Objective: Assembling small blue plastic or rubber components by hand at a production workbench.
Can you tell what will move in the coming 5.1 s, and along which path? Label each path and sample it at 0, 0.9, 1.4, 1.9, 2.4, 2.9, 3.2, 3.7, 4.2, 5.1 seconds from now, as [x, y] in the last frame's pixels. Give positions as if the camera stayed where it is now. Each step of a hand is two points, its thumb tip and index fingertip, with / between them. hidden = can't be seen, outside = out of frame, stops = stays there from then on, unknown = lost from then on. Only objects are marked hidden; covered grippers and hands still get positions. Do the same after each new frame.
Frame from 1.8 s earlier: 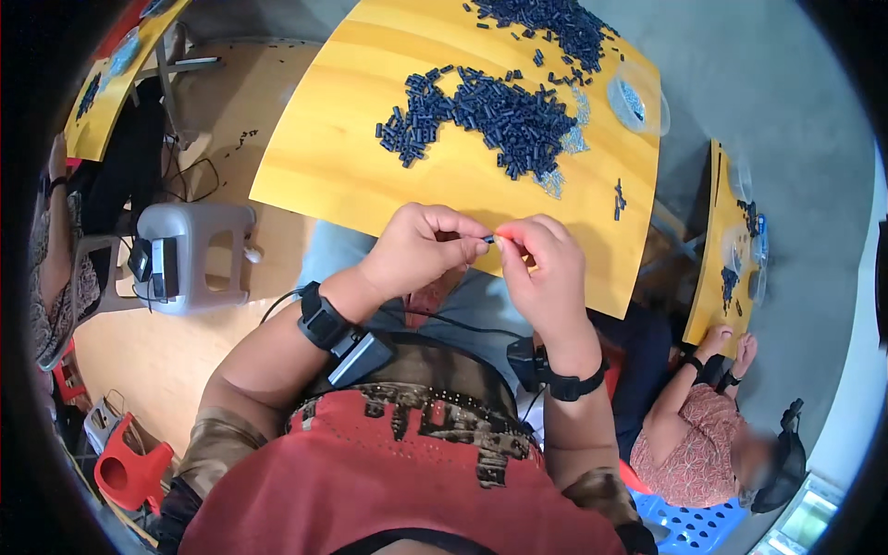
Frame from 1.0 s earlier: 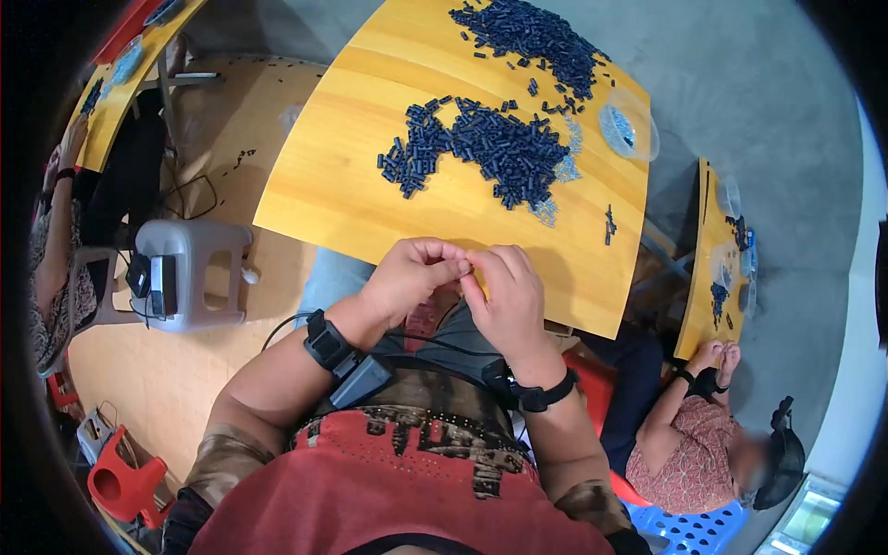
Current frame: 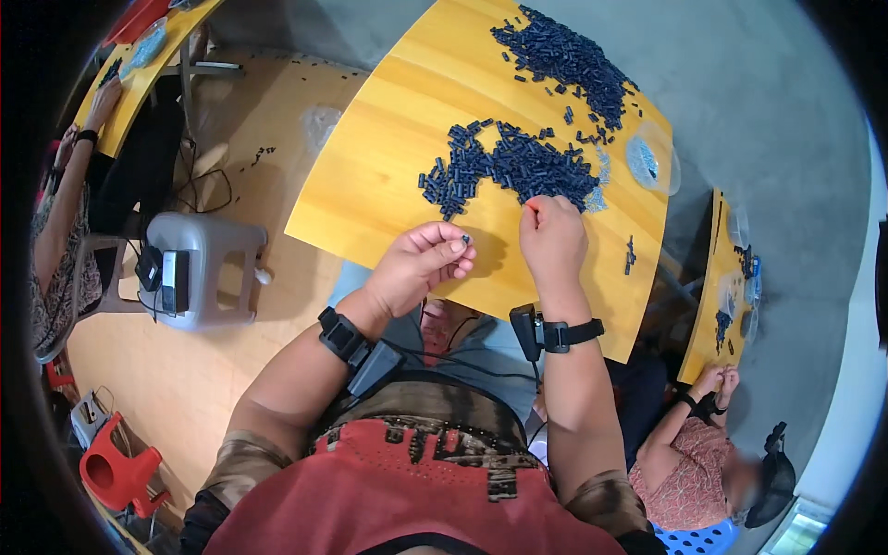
dark blue plastic sleeve: [466, 240] [465, 242] [465, 242] [467, 242] [465, 244] [468, 242] [468, 248] [510, 312] [508, 321] [510, 333]
small dark blue plastic insert: hidden [494, 213] [477, 197] [475, 207] [475, 224] [517, 280] [521, 277] [522, 310] [515, 318] [515, 328]
left hand: [454, 246]/[462, 242] [452, 247]/[461, 242] [454, 249]/[463, 243] [454, 247]/[463, 243] [454, 249]/[464, 244] [456, 249]/[463, 243] [457, 253]/[463, 250] [500, 319]/[502, 314] [502, 325]/[502, 323] [501, 338]/[504, 336]
right hand: [529, 213]/[530, 213] [500, 228]/[511, 224] [484, 213]/[489, 205] [486, 224]/[488, 215] [480, 234]/[485, 235] [519, 291]/[522, 284] [519, 290]/[522, 275] [530, 315]/[528, 300] [525, 325]/[524, 312] [519, 337]/[523, 323]

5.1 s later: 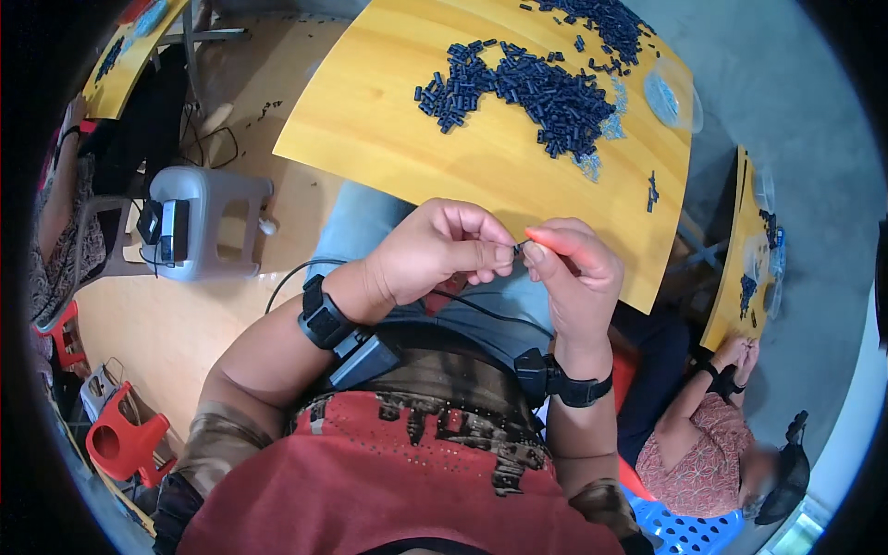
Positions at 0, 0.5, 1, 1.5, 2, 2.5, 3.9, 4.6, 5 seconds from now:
dark blue plastic sleeve: [515, 250] [512, 254] [506, 247] [505, 242] [506, 249] [503, 246] [498, 239] [495, 229] [491, 231]
small dark blue plastic insert: [522, 246] [517, 248] [510, 242] [509, 237] [512, 244] [511, 241] [502, 237] [498, 229] [492, 231]
left hand: [503, 254]/[508, 254] [500, 260]/[506, 257] [492, 257]/[497, 255] [490, 250]/[498, 247] [490, 258]/[506, 248] [490, 255]/[505, 245] [486, 247]/[497, 243] [487, 228]/[494, 233] [483, 235]/[487, 245]
right hand: [526, 256]/[530, 238] [523, 258]/[523, 240] [513, 252]/[512, 237] [510, 247]/[509, 230] [514, 255]/[515, 235] [513, 253]/[515, 232] [503, 245]/[503, 229] [478, 253]/[493, 211] [478, 258]/[488, 217]

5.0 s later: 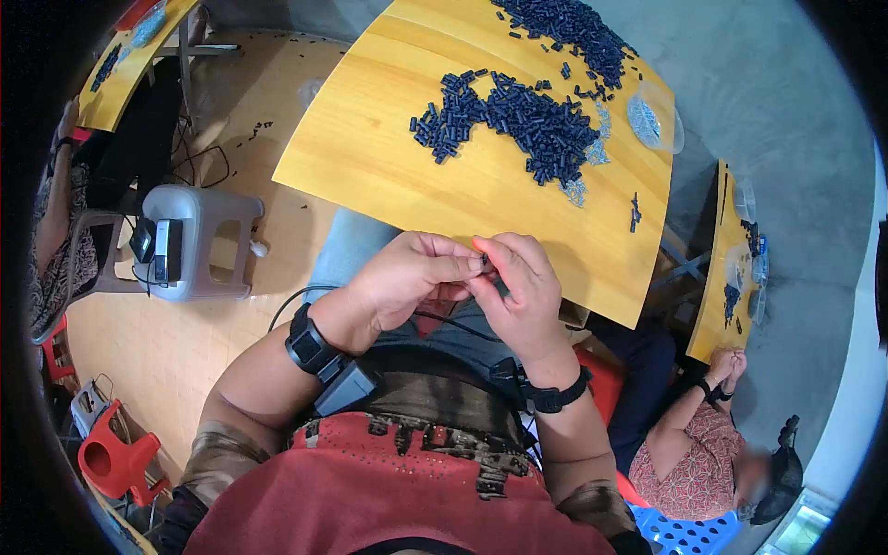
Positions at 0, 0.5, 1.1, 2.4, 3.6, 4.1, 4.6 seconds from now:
dark blue plastic sleeve: [484, 258] [487, 255] hidden [564, 322] hidden hidden hidden
dark blue plastic sleeve: hidden hidden hidden hidden hidden [455, 157] [460, 185]
left hand: [478, 262]/[481, 271] [478, 260]/[483, 269] [468, 285]/[470, 300] [482, 288]/[482, 294] [422, 193]/[433, 195] [411, 196]/[424, 200] [422, 188]/[434, 194]
right hand: [472, 283]/[482, 245] [482, 273]/[491, 246] [470, 305]/[484, 290] [551, 322]/[554, 325] [485, 207]/[488, 199] [456, 169]/[462, 161] [471, 199]/[478, 195]

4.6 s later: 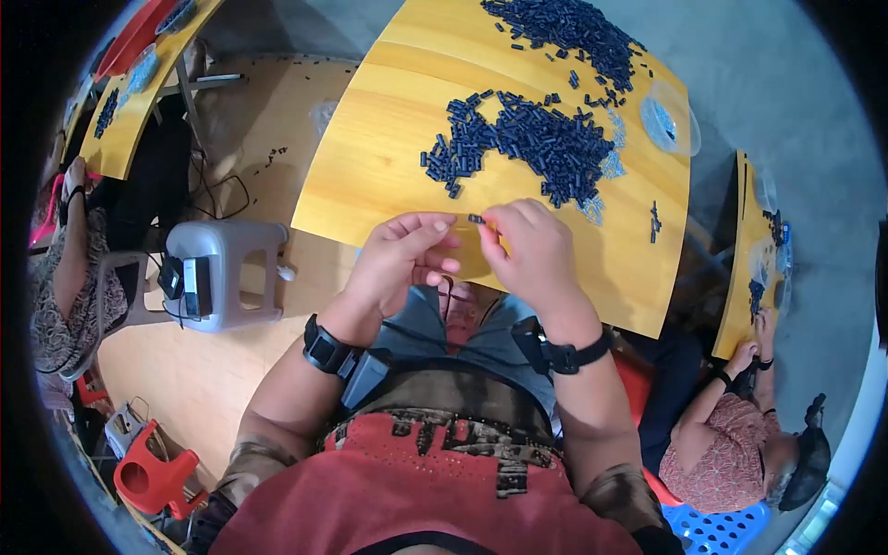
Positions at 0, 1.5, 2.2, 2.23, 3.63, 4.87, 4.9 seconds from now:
dark blue plastic sleeve: [476, 219] [511, 263] hidden hidden [495, 256] [503, 267] [505, 267]
left hand: [438, 225]/[452, 228] [498, 268]/[508, 259] [502, 277]/[509, 266] [500, 279]/[508, 270] [489, 264]/[493, 258] [495, 277]/[500, 269] [497, 278]/[502, 269]
right hand: [487, 233]/[494, 229] [518, 279]/[523, 271] [515, 292]/[516, 277] [513, 293]/[513, 279] [577, 246]/[579, 241] [569, 254]/[573, 248] [568, 254]/[573, 248]

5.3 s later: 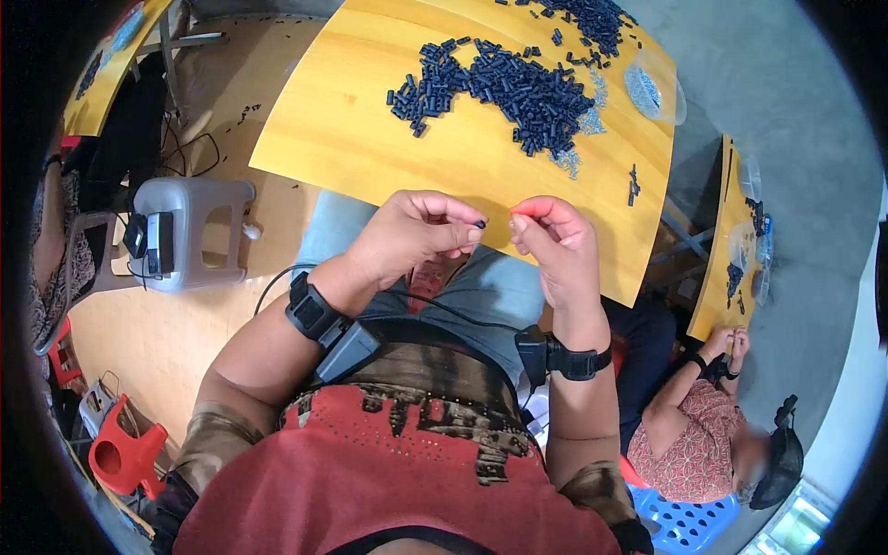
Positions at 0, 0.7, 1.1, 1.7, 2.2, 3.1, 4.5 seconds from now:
dark blue plastic sleeve: [480, 225] [485, 229] hidden hidden hidden [450, 170] [448, 178]
left hand: [472, 233]/[478, 226] [481, 237]/[485, 232] [470, 227]/[476, 227] [471, 228]/[477, 228] [465, 227]/[468, 229] [442, 174]/[445, 176] [438, 185]/[444, 178]
right hand: [515, 222]/[515, 213] [495, 234]/[496, 229] [480, 259]/[478, 221] [479, 245]/[486, 222] [473, 245]/[478, 223] [531, 171]/[535, 162] [527, 175]/[535, 171]

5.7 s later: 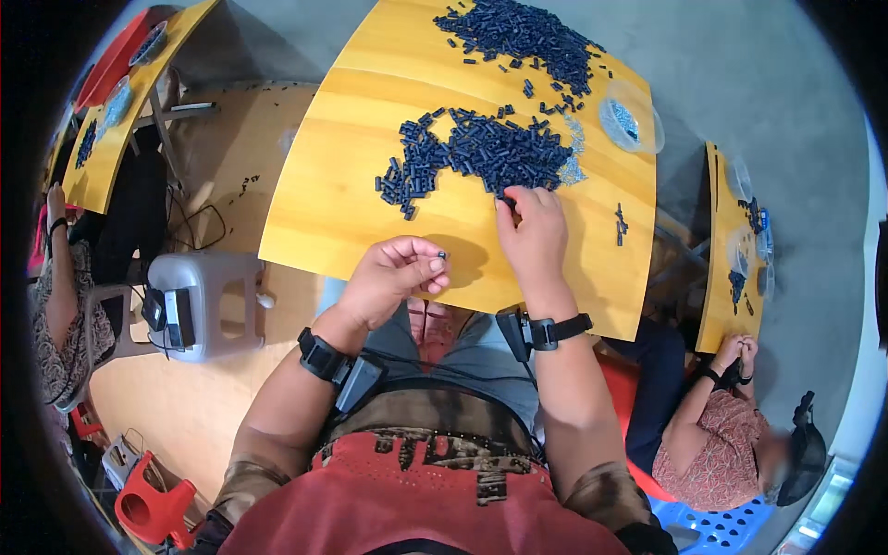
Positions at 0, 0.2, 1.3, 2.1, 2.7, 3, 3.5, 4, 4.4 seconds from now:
right hand: [502, 208]/[508, 200] [497, 215]/[502, 208] [478, 185]/[480, 162] [464, 168]/[465, 165] [470, 172]/[471, 173] [478, 178]/[480, 176] [470, 179]/[472, 178] [461, 209]/[462, 206] [461, 214]/[456, 206]

